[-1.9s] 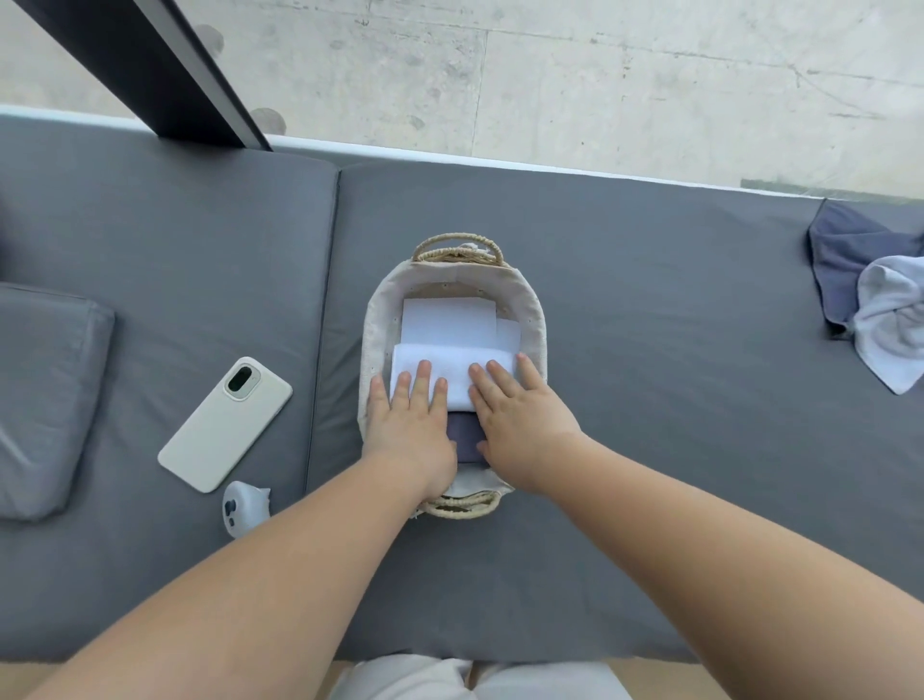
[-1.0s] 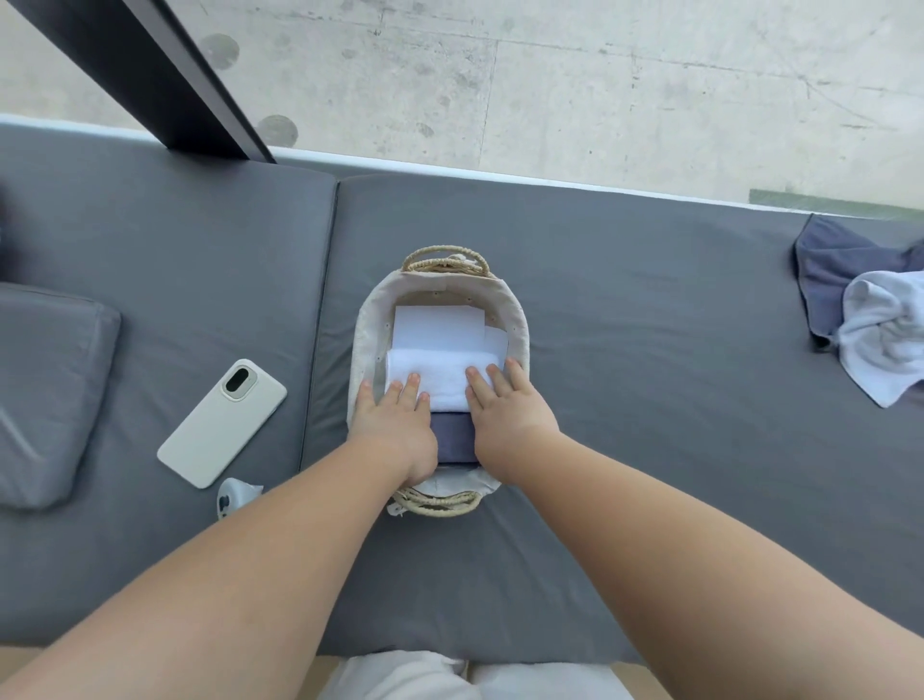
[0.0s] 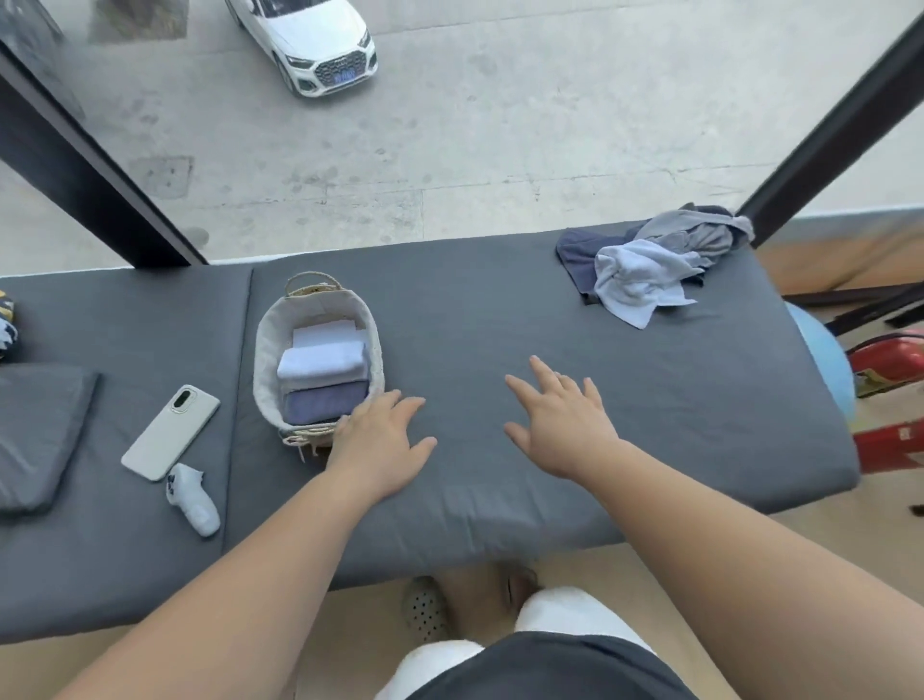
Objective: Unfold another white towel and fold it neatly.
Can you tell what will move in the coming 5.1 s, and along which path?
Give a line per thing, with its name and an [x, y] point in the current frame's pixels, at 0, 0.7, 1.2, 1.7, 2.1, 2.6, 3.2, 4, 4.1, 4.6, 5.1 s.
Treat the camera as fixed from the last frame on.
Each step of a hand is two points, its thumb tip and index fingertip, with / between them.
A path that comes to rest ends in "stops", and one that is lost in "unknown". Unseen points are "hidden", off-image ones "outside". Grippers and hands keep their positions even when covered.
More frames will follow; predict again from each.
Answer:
white towel: [640, 279] [640, 279] [640, 279] [640, 279] [651, 275] [762, 334] outside outside outside [844, 495] [764, 474]
left hand: [434, 436]/[421, 400] [722, 384]/[686, 355] [714, 331]/[683, 314] [684, 325]/[657, 312] [676, 317]/[657, 307] [709, 333]/[712, 317] outside outside outside [783, 493]/[800, 495] [705, 442]/[700, 452]
right hand: [507, 420]/[511, 374] [792, 376]/[783, 345] [773, 327]/[766, 305] [694, 284]/[683, 273] [701, 285]/[689, 281] [831, 308]/[827, 298] outside outside outside outside [825, 406]/[844, 415]

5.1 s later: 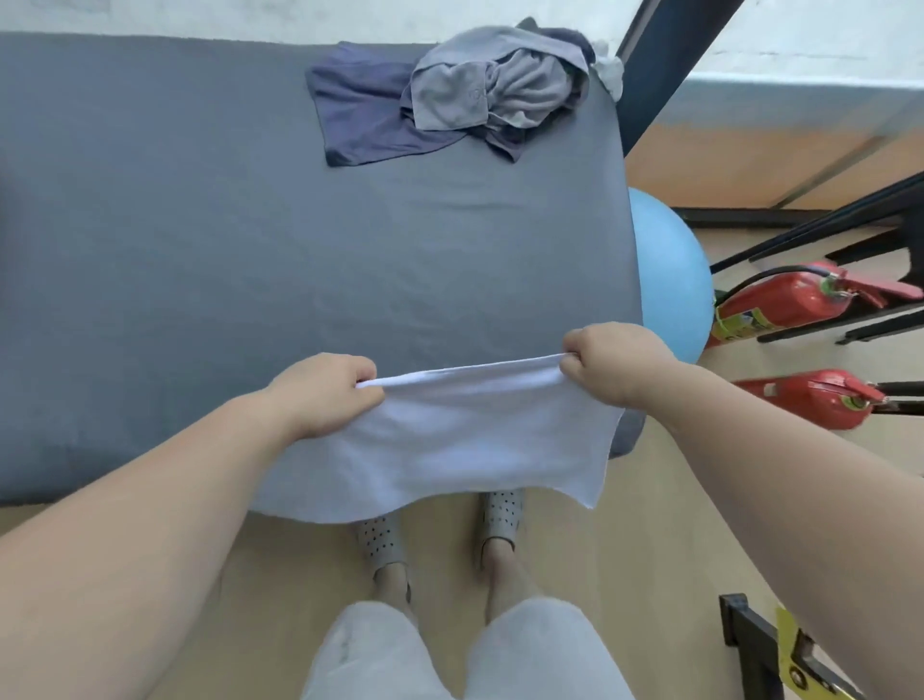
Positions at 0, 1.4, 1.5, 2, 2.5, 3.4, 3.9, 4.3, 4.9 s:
white towel: [455, 436] [470, 363] [464, 361] [466, 359] [426, 367] [411, 359] [395, 356] [408, 363] [441, 365]
left hand: [370, 386]/[351, 398] [283, 380]/[266, 388] [278, 375]/[259, 382] [291, 374]/[277, 374] [198, 270]/[200, 272] [248, 430]/[224, 447] [244, 457]/[219, 471] [271, 457]/[268, 452] [453, 438]/[459, 438]
right hand: [571, 352]/[587, 368] [375, 359]/[391, 305] [370, 360]/[391, 305] [369, 365]/[390, 306] [370, 363]/[392, 307] [192, 372]/[198, 328] [200, 360]/[227, 323] [223, 328]/[237, 301] [422, 295]/[412, 280]

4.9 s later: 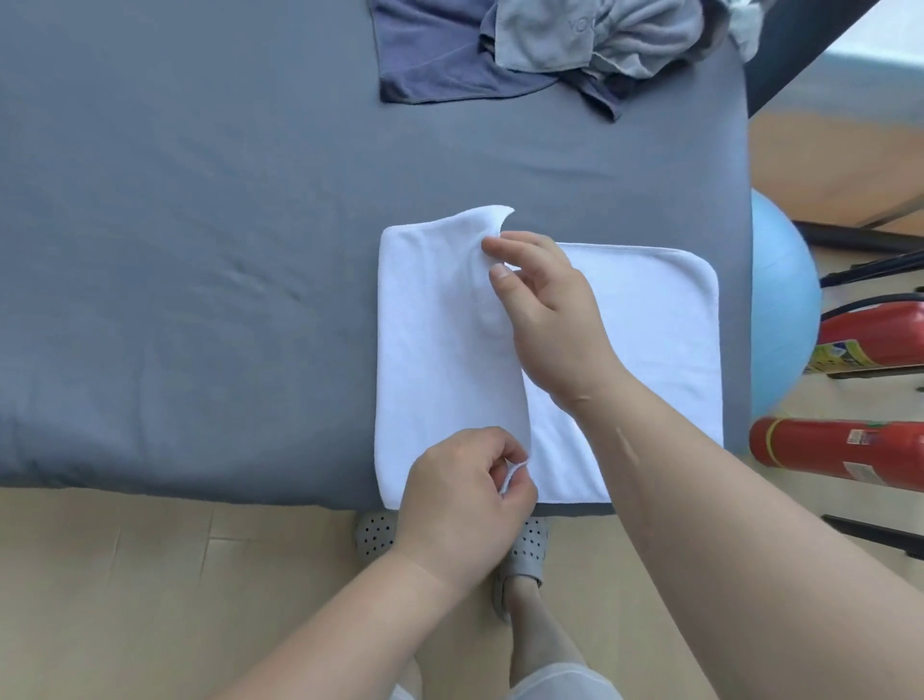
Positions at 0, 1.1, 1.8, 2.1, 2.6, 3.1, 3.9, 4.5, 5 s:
white towel: [505, 368] [606, 372] [599, 372] [606, 366] [597, 365] [598, 371] [607, 374] [604, 372] [598, 316]
left hand: [520, 471]/[525, 471] [710, 469]/[710, 470] [715, 479]/[717, 470] [646, 457]/[624, 414] [630, 473]/[601, 403] [606, 482]/[577, 409] [603, 377]/[539, 293] [532, 256]/[516, 245] [525, 184]/[525, 184]
right hand: [497, 270]/[482, 249] [717, 292]/[706, 273] [724, 315]/[723, 288] [726, 432]/[744, 422] [715, 467]/[728, 446] [726, 475]/[738, 464] [620, 376]/[638, 312] [675, 254]/[665, 243] [709, 218]/[704, 213]

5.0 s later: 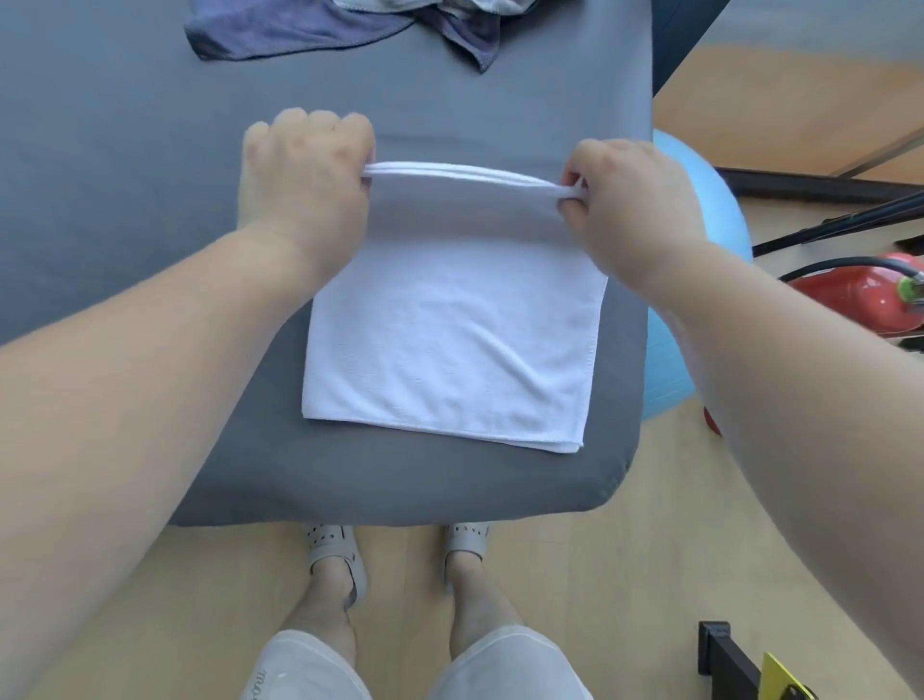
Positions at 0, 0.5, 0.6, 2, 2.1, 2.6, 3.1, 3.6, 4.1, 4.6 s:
white towel: [455, 310] [455, 353] [454, 359] [440, 373] [439, 372] [428, 374] [424, 377] [420, 383] [458, 378] [460, 385]
left hand: [345, 159]/[349, 158] [294, 386]/[313, 375] [292, 400]/[314, 390] [405, 378]/[344, 281] [395, 368]/[344, 282] [321, 332]/[311, 325] [329, 335]/[310, 340] [338, 332]/[333, 313] [495, 390]/[491, 385] [510, 410]/[491, 319]
right hand: [578, 191]/[575, 184] [565, 428]/[549, 425] [570, 437]/[551, 434] [478, 389]/[538, 318] [480, 387]/[540, 317] [372, 378]/[441, 309] [369, 377]/[441, 308] [486, 404]/[516, 366] [526, 396]/[524, 378] [507, 393]/[519, 338]

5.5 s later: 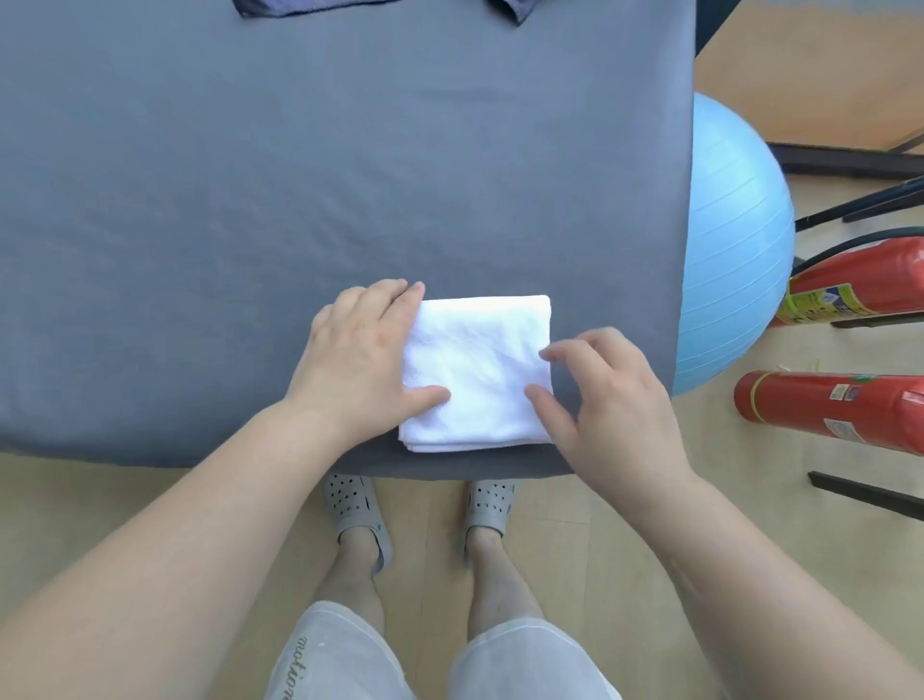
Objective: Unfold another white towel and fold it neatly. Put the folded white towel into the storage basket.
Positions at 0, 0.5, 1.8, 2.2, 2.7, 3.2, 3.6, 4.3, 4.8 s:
white towel: [476, 372] [480, 323] [468, 343] [478, 385] hidden hidden hidden hidden outside
left hand: [448, 388]/[417, 279] [433, 293]/[432, 281] [461, 357]/[446, 291] [454, 409]/[440, 370] unknown
right hand: [536, 388]/[551, 354] [528, 299]/[531, 280] [470, 342]/[487, 294] [507, 405]/[488, 335] unknown

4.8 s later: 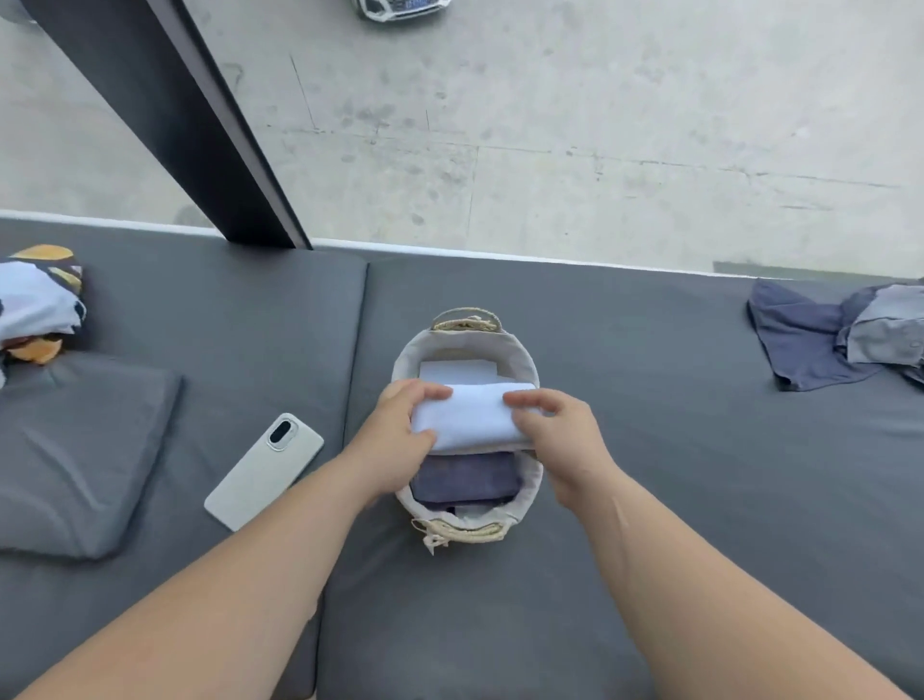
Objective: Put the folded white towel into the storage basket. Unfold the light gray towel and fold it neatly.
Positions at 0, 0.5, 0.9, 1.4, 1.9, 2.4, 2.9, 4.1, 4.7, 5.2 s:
white towel: [472, 416] [461, 369] [458, 370] [458, 374] [472, 371] [464, 374] stops
left hand: [427, 432]/[453, 394] [426, 397]/[443, 382] [444, 425]/[454, 381] [433, 445]/[442, 433] [437, 381]/[446, 374] [442, 419]/[442, 383] [455, 415]/[447, 377] [461, 416]/[458, 372] [519, 470]/[509, 417] [858, 574]/[821, 493]
right hand: [518, 416]/[502, 399] [490, 371]/[476, 360] [492, 371]/[481, 364] [471, 411]/[478, 371] [468, 424]/[469, 393] [485, 452]/[480, 433] [461, 422]/[481, 391] [461, 417]/[474, 375] [597, 475]/[598, 426] outside

